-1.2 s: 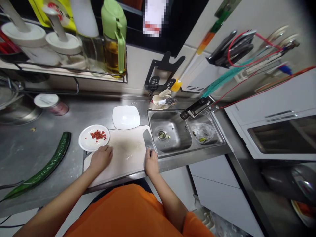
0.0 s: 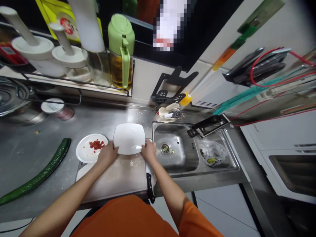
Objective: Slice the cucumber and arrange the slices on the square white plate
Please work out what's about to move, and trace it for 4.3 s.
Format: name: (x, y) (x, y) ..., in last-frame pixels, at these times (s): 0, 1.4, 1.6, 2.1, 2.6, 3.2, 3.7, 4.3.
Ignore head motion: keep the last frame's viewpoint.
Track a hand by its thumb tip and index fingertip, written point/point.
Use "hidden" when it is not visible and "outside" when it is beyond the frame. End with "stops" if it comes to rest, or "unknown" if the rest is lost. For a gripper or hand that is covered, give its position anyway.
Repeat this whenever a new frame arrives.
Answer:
square white plate: (129, 139) (128, 153) stops
thin cucumber slice: hidden hidden hidden (110, 165) (120, 159) (127, 153) (131, 140) (131, 139)
left hand: (117, 146)/(114, 146) (98, 167)/(100, 164) (99, 167)/(100, 166) (107, 166)/(106, 167) (120, 158)/(118, 161) (127, 152)/(127, 150) (129, 140)/(131, 139) (129, 137)/(130, 136)
right hand: (144, 145)/(145, 141) (139, 164)/(140, 158) (138, 164)/(138, 159) (123, 164)/(120, 161) (123, 160)/(122, 161) (129, 154)/(128, 155) (133, 142)/(132, 143) (133, 140)/(132, 141)

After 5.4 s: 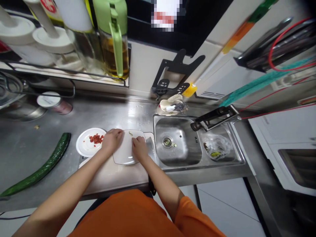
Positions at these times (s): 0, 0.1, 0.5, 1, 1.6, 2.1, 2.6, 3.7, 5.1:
thin cucumber slice: hidden hidden hidden (104, 158) (111, 156) (116, 154) (122, 151) (131, 134) (131, 133)
left hand: (123, 132)/(124, 132) (115, 135)/(116, 134) (100, 161)/(101, 158) (103, 160)/(105, 157) (103, 161)/(105, 160) (117, 154)/(115, 151) (121, 149)/(123, 152) (128, 135)/(128, 135) (128, 134)/(128, 135)
right hand: (134, 141)/(131, 141) (135, 143)/(132, 143) (134, 153)/(132, 156) (131, 157)/(129, 159) (125, 158)/(122, 159) (119, 154)/(118, 154) (124, 150)/(125, 151) (134, 133)/(133, 134) (134, 132)/(133, 132)

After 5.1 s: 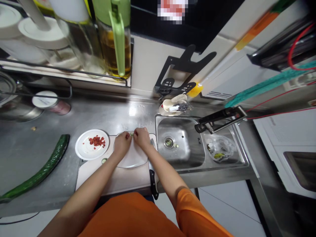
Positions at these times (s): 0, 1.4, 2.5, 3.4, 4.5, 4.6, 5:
thin cucumber slice: hidden (104, 161) (120, 164) (137, 159) (144, 146) stops
left hand: (130, 136)/(130, 136) (102, 164)/(104, 159) (119, 165)/(120, 163) (136, 159)/(135, 157) (141, 147)/(141, 148) stops
right hand: (135, 133)/(135, 134) (135, 161)/(133, 162) (123, 162)/(121, 163) (138, 158)/(139, 160) (146, 144)/(145, 146) (146, 144)/(145, 145) (147, 152)/(145, 147)

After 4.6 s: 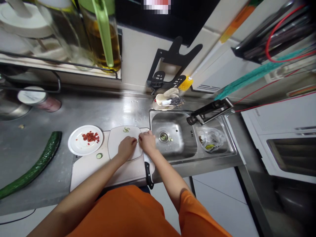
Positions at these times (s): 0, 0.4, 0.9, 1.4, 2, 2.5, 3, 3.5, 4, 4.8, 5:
thin cucumber slice: hidden hidden hidden hidden (99, 155) (102, 155) (121, 154) (131, 152) (139, 141) stops
left hand: (135, 141)/(136, 142) (136, 141)/(136, 142) (136, 141)/(137, 142) (122, 145)/(123, 144) (96, 158)/(98, 154) (100, 157)/(99, 157) (119, 154)/(120, 153) (130, 149)/(129, 153) (137, 141)/(136, 142) (137, 139)/(137, 140) (136, 139)/(137, 140)
right hand: (141, 138)/(140, 139) (142, 144)/(140, 140) (142, 147)/(140, 139) (141, 148)/(140, 143) (131, 157)/(129, 153) (125, 158)/(123, 159) (124, 153)/(123, 154) (133, 151)/(132, 152) (141, 144)/(139, 146) (142, 143)/(141, 144) (142, 143)/(141, 144)

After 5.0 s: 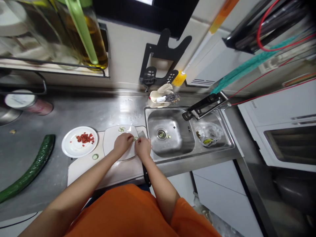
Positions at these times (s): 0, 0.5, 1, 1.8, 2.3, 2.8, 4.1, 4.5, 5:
thin cucumber slice: hidden hidden hidden hidden (95, 156) (95, 156) (119, 155) (122, 155) (123, 156)
left hand: (132, 137)/(133, 139) (132, 137)/(133, 139) (132, 137)/(133, 139) (118, 141)/(119, 142) (93, 159)/(94, 155) (94, 159)/(94, 158) (118, 153)/(118, 152) (120, 151)/(119, 148) (120, 152)/(122, 152)
right hand: (138, 141)/(137, 142) (138, 141)/(137, 142) (138, 141)/(138, 142) (139, 144)/(138, 145) (129, 155)/(128, 157) (126, 157)/(125, 159) (123, 153)/(121, 154) (126, 154)/(125, 156) (127, 155)/(125, 157)

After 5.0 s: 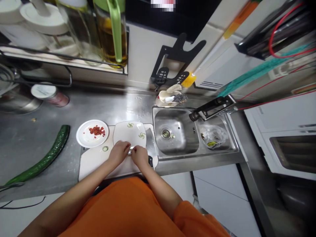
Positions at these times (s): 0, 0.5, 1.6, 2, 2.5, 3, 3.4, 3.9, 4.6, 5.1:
thin cucumber slice: hidden hidden hidden hidden (105, 148) (110, 149) (127, 148) (129, 147) stops
left hand: (129, 147)/(130, 147) (129, 147)/(130, 148) (128, 147)/(128, 148) (106, 150)/(106, 148) (104, 151)/(104, 148) (109, 151)/(108, 151) (127, 148)/(126, 148) (128, 147)/(129, 147) (128, 149)/(127, 148) (127, 151)/(128, 150)
right hand: (135, 150)/(133, 152) (132, 155)/(130, 153) (130, 159)/(129, 152) (134, 156)/(130, 151) (133, 157)/(130, 152) (132, 154)/(129, 152) (129, 147)/(127, 147) (131, 145)/(130, 146) stops

